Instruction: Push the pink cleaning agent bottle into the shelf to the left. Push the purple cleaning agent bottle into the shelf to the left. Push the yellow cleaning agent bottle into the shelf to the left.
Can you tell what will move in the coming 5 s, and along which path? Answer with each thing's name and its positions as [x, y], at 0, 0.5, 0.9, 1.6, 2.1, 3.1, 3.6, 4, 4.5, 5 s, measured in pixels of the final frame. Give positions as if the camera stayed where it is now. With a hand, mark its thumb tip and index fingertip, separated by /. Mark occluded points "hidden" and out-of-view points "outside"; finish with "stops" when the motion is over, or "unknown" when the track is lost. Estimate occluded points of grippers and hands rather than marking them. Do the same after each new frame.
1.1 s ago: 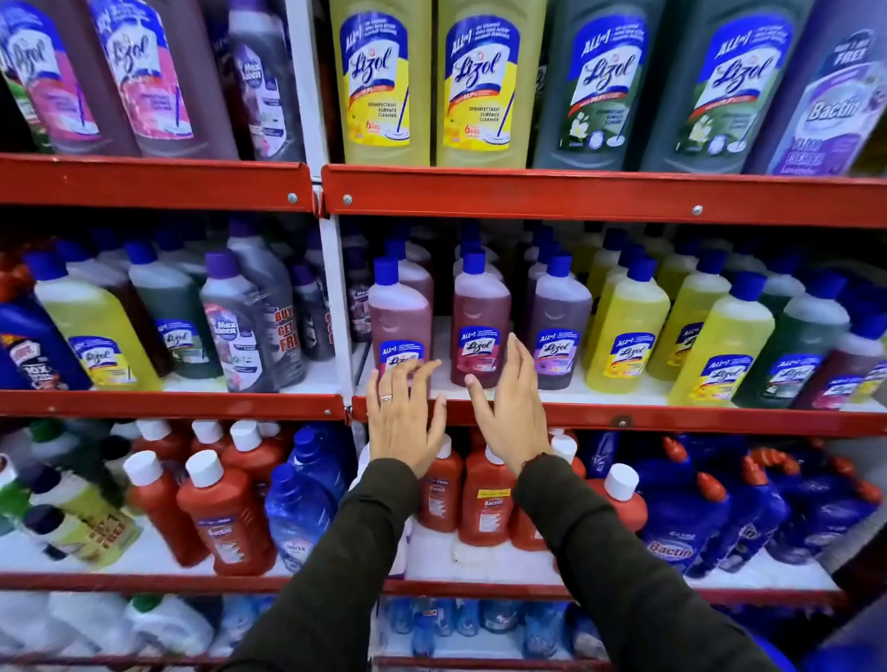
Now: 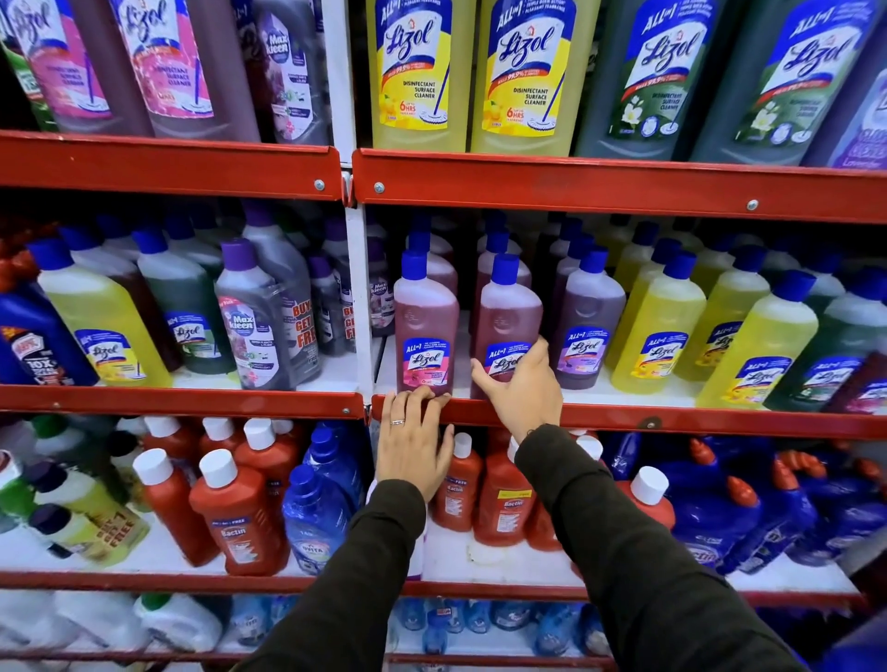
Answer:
yellow Lizol bottle with blue cap: [658, 328] [658, 328] [658, 328] [658, 328] [660, 326] [673, 339] [678, 340] stops
left hand: [447, 428]/[439, 404] [450, 430]/[439, 405] [470, 438]/[455, 407] [477, 437]/[464, 405] [562, 438]/[551, 394] [559, 439]/[544, 406] [601, 439]/[573, 403] [684, 361]/[642, 344] [686, 371]/[653, 351] [600, 352]/[562, 331]
right hand: [471, 359]/[529, 343] [562, 345]/[596, 330] [553, 343]/[612, 332] [563, 366]/[618, 340] [626, 344]/[691, 330] [634, 368]/[685, 365] [670, 367]/[707, 347] [735, 360]/[695, 353] [716, 375]/[707, 361] [634, 364]/[630, 341]

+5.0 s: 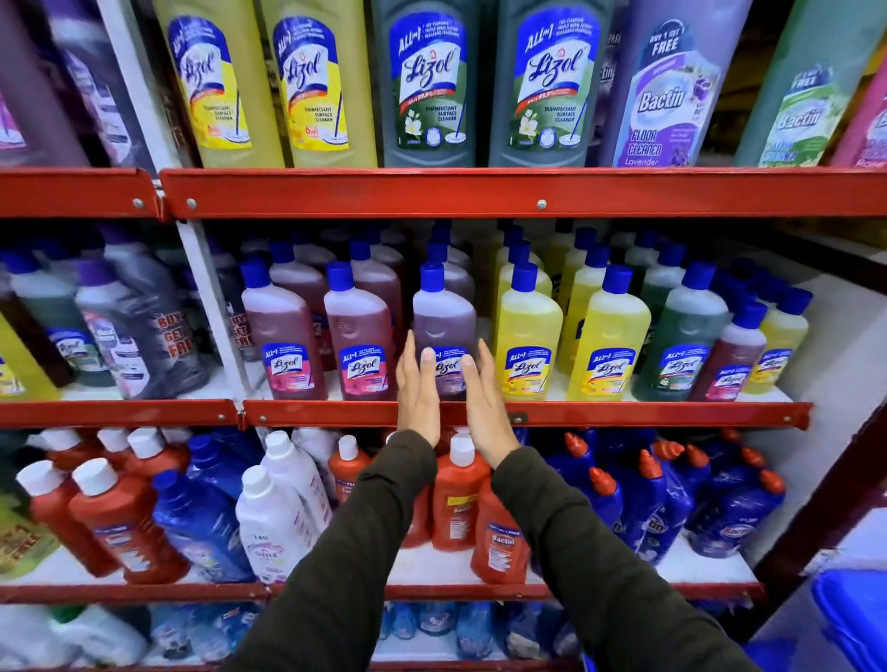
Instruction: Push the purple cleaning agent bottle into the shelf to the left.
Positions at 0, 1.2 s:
left hand: [428, 349]/[410, 331] [344, 348]/[332, 326]
right hand: [465, 359]/[478, 338] [374, 361]/[392, 343]

